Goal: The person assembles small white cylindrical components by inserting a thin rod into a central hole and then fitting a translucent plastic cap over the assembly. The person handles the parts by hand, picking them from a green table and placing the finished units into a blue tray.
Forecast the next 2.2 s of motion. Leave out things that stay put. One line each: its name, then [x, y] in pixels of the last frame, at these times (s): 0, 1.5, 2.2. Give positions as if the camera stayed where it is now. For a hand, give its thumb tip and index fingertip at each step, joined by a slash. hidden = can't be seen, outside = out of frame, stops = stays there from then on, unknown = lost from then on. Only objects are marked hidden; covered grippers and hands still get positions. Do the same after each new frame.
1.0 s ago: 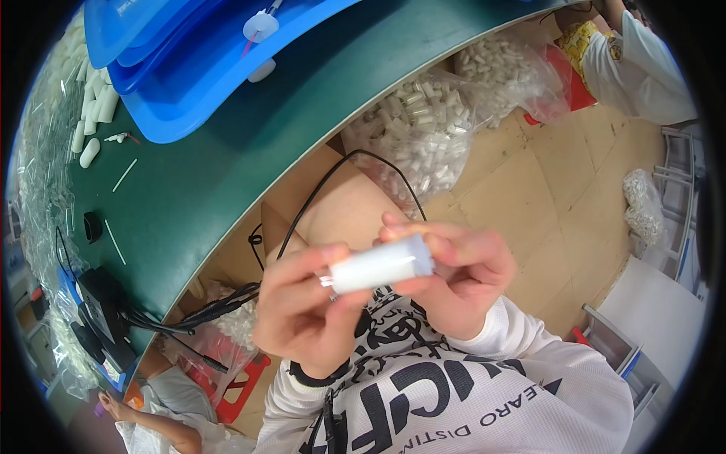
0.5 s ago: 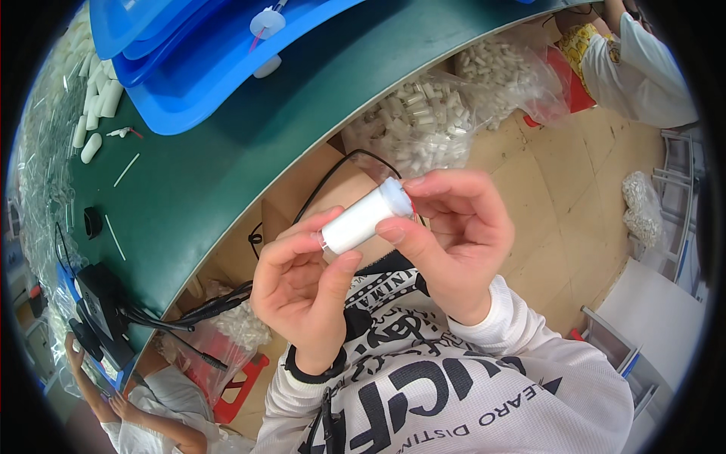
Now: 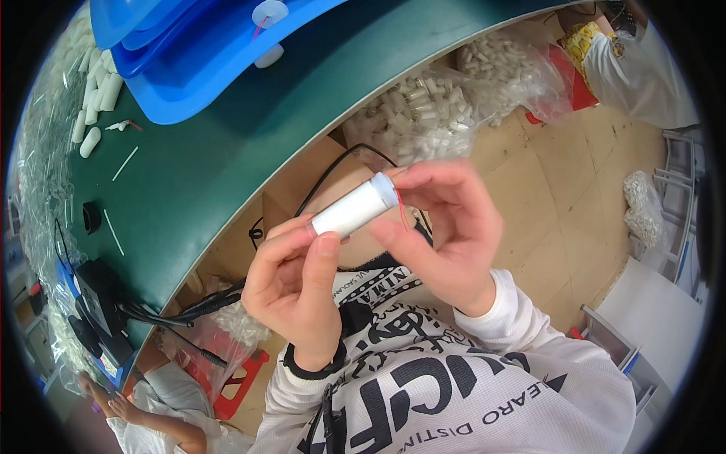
left hand: [328, 242]/[313, 231] [268, 442]/[240, 393] [60, 160]/[59, 165]
right hand: [381, 230]/[400, 168] [427, 86]/[445, 87] [486, 124]/[491, 132]

